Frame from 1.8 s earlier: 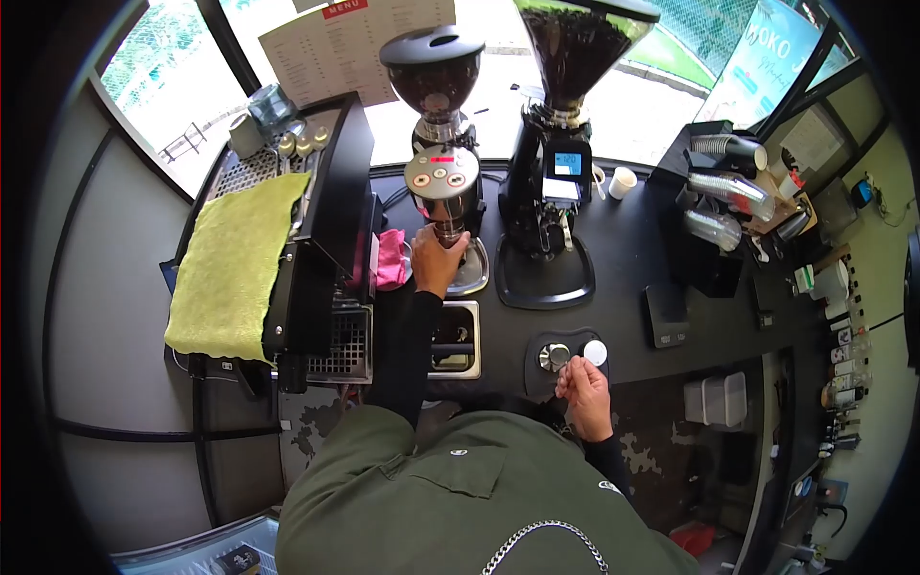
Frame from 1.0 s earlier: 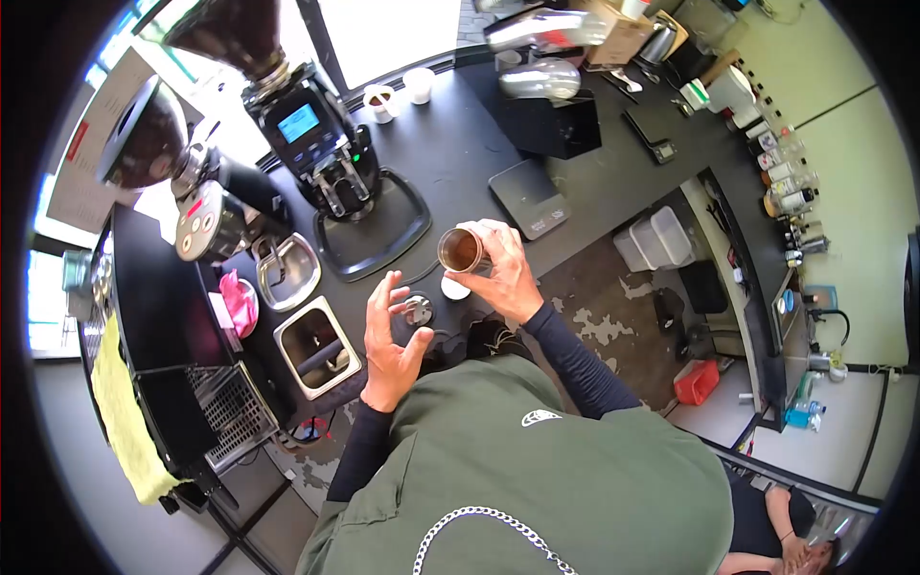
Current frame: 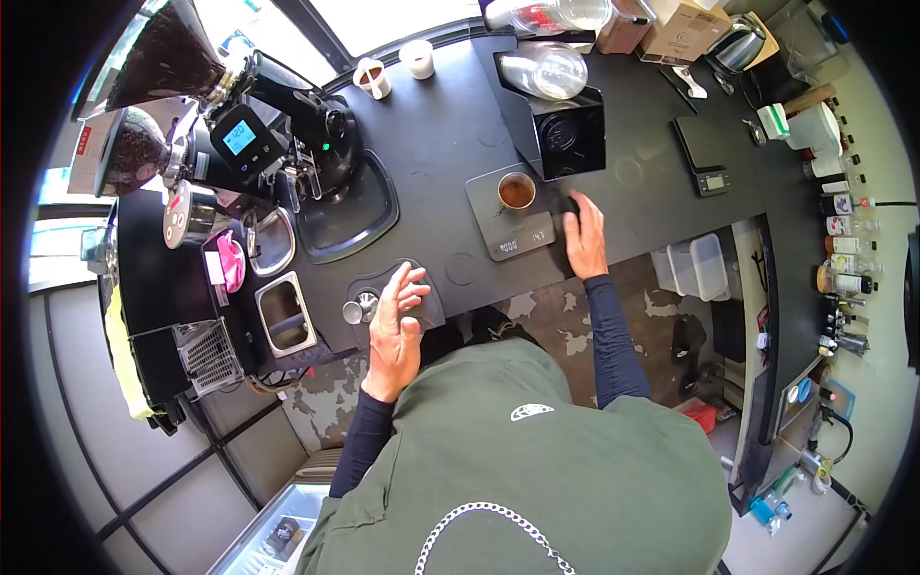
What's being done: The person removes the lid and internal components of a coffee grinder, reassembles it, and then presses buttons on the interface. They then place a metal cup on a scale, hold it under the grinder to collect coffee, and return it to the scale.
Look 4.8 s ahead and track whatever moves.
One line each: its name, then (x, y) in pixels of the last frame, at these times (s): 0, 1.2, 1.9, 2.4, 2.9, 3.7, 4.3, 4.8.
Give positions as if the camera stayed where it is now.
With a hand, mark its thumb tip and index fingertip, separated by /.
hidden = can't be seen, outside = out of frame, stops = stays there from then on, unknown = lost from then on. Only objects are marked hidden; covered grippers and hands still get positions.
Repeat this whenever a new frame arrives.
small metal dosing cup with ground coffee: (516, 191) (384, 262) (241, 228) (247, 223) hidden hidden hidden hidden
left hand: (413, 321)/(403, 262) (386, 305)/(348, 258) (241, 228)/(225, 228) (244, 216)/(230, 223) (194, 249)/(164, 244) (197, 235)/(168, 224) stops
right hand: (568, 214)/(574, 192) (371, 292)/(368, 252) (197, 237)/(176, 215) (197, 236)/(175, 220) (203, 234)/(175, 221) (206, 233)/(178, 220) stops

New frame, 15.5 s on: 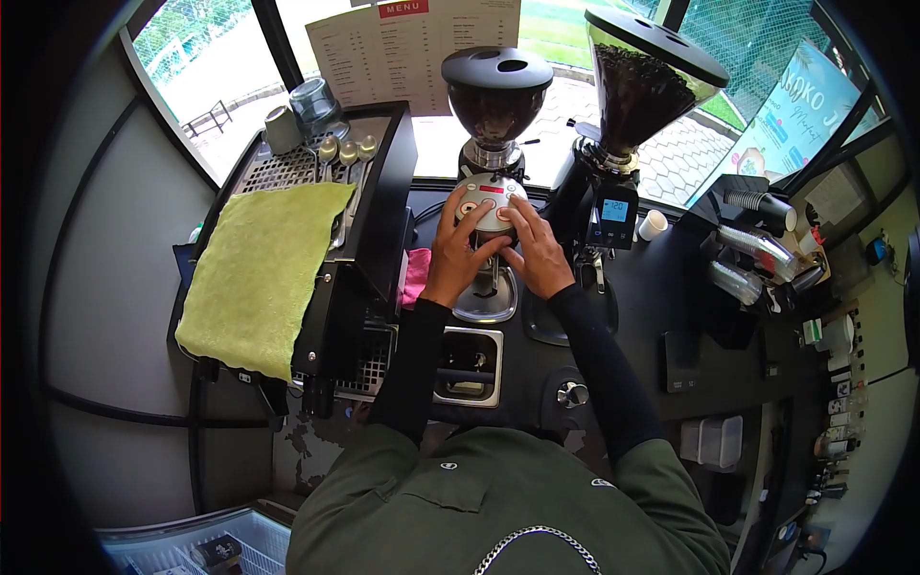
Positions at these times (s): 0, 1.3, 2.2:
left hand: (504, 244)/(491, 204) (504, 244)/(490, 204) (499, 260)/(472, 249)

